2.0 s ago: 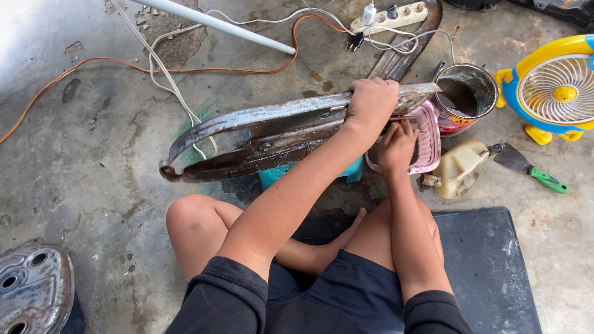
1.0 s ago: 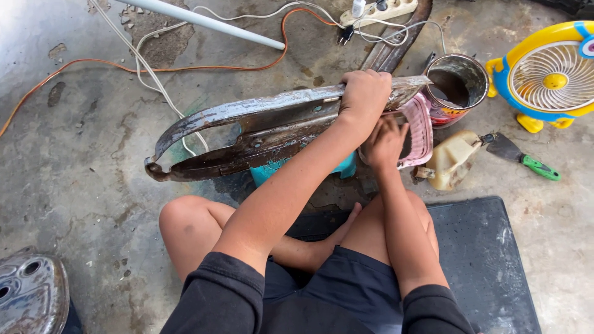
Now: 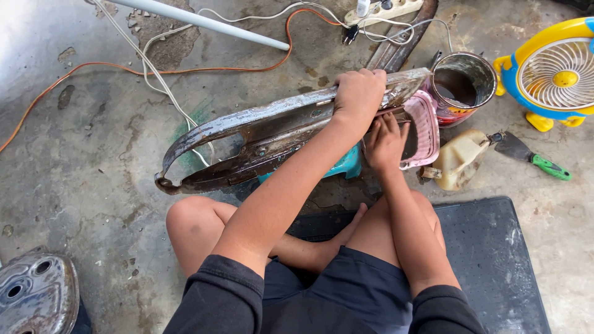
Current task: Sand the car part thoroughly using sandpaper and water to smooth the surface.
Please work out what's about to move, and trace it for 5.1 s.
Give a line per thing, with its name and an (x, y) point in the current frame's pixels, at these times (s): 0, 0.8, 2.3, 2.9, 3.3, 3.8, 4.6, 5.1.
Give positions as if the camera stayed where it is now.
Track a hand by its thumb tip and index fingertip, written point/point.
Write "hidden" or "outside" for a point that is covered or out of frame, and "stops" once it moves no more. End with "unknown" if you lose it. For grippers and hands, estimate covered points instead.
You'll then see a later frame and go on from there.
folded brown sandpaper: (390, 111) (383, 111) (402, 109) (399, 109) (405, 111) (396, 112) (403, 110) (398, 109)
left hand: (368, 80)/(371, 77) (349, 78)/(354, 75) (367, 83)/(378, 78) (374, 76)/(379, 86) (377, 80)/(382, 88) (370, 81)/(373, 82) (369, 82)/(372, 80) (352, 88)/(366, 77)
right hand: (376, 121)/(376, 116) (370, 120)/(371, 117) (373, 117)/(391, 111) (366, 124)/(388, 111) (381, 129)/(393, 112) (363, 126)/(384, 112) (372, 116)/(391, 112) (360, 116)/(388, 109)

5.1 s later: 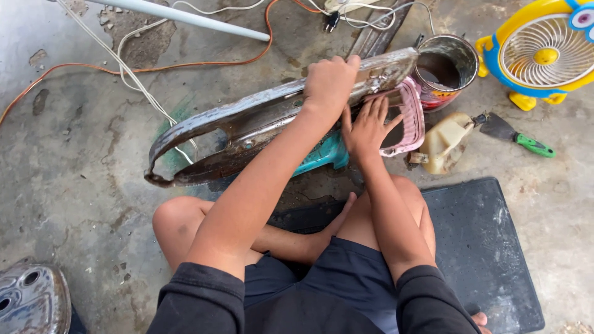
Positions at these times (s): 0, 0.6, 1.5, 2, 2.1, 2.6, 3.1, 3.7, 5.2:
left hand: (334, 78)/(347, 66) (339, 76)/(350, 63) (351, 71)/(353, 68) (353, 70)/(355, 66) (355, 72)/(357, 66) (352, 71)/(355, 66) (350, 70)/(353, 66) (354, 71)/(356, 66) (355, 70)/(357, 67)
right hand: (344, 106)/(373, 97) (355, 99)/(379, 94) (345, 118)/(362, 99) (348, 113)/(366, 95) (340, 118)/(356, 96) (344, 117)/(362, 96) (344, 116)/(364, 94) (332, 125)/(345, 103) (347, 113)/(360, 91)

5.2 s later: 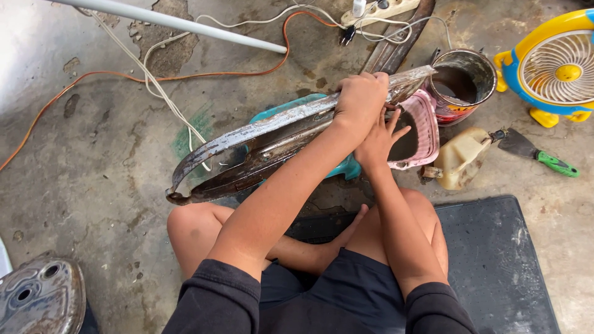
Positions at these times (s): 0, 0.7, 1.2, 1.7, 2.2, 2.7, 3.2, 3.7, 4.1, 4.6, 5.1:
folded brown sandpaper: (390, 109) (384, 112) (380, 115) (381, 113) (382, 112) (383, 109) (389, 107) (389, 106) (375, 113) (381, 113) (380, 112)
right hand: (360, 125)/(374, 104) (349, 134)/(361, 111) (342, 135)/(353, 113) (342, 137)/(355, 115) (346, 130)/(368, 112) (349, 122)/(372, 109) (355, 122)/(379, 108) (355, 118)/(382, 106) (337, 133)/(358, 115) stops

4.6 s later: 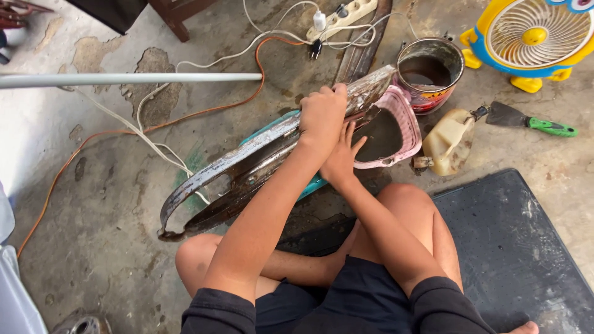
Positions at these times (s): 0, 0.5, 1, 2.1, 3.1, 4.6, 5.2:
folded brown sandpaper: (355, 118) (355, 116) (360, 113) (362, 112) stops
right hand: (318, 143)/(334, 121) (320, 143)/(334, 121) (328, 138)/(343, 117) (330, 135)/(345, 115) (335, 128)/(348, 108) (339, 129)/(345, 109) (341, 129)/(346, 111)

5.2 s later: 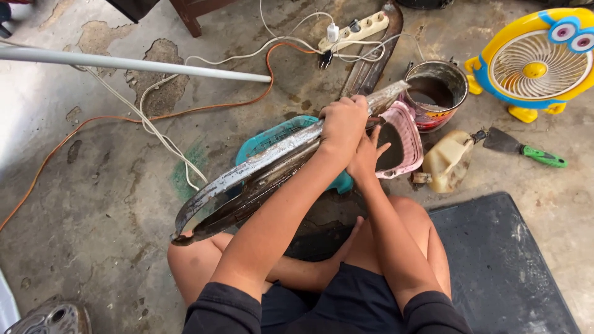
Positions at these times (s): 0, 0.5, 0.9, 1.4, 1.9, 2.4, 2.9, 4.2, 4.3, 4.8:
long rusty metal chain guard: (290, 159) (288, 155) (290, 160) (286, 161) (299, 168) (293, 169) (294, 168) (285, 156) (284, 154) (290, 160)
folded brown sandpaper: (374, 122) (376, 120) (374, 120) (370, 118) hidden hidden hidden (382, 121) (391, 125) (409, 126)
left hand: (349, 107)/(349, 102) (347, 107)/(347, 101) (347, 108)/(347, 102) (339, 109)/(340, 102) (380, 139)/(359, 110) (376, 129)/(359, 109) (363, 111)/(356, 106) (335, 109)/(337, 101) (332, 109)/(335, 100) (329, 119)/(340, 103)
right hand: (348, 138)/(354, 121) (351, 135)/(360, 118) (347, 140)/(354, 122) (345, 134)/(353, 118) (354, 139)/(360, 121) (355, 141)/(359, 123) (350, 142)/(356, 124) (370, 134)/(379, 125) (386, 135)/(393, 123) (407, 133)/(409, 123)

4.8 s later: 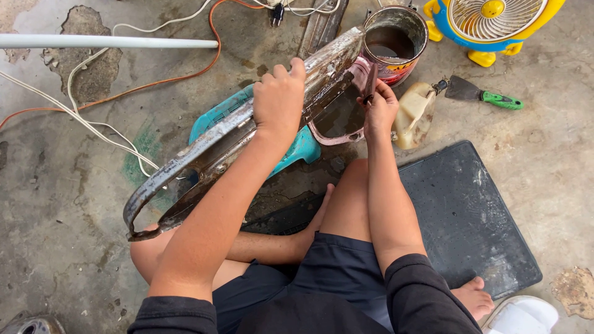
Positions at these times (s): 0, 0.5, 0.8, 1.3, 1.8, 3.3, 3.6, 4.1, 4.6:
folded brown sandpaper: (370, 83) (350, 79) (339, 80) (337, 80) (332, 82) (333, 82) (323, 92) (339, 78) (336, 78)
left hand: (282, 84)/(291, 65) (297, 78)/(301, 69) (296, 79)/(299, 70) (294, 74)/(296, 62) (291, 72)/(291, 65) (298, 73)/(297, 65) (294, 78)/(300, 59) (275, 94)/(298, 54) (274, 92)/(293, 53)
right hand: (368, 90)/(370, 80) (328, 99)/(338, 82) (321, 103)/(329, 86) (311, 108)/(326, 86) (297, 114)/(307, 88) (301, 112)/(317, 87) (281, 123)/(310, 98) (296, 94)/(330, 80) (292, 94)/(326, 80)

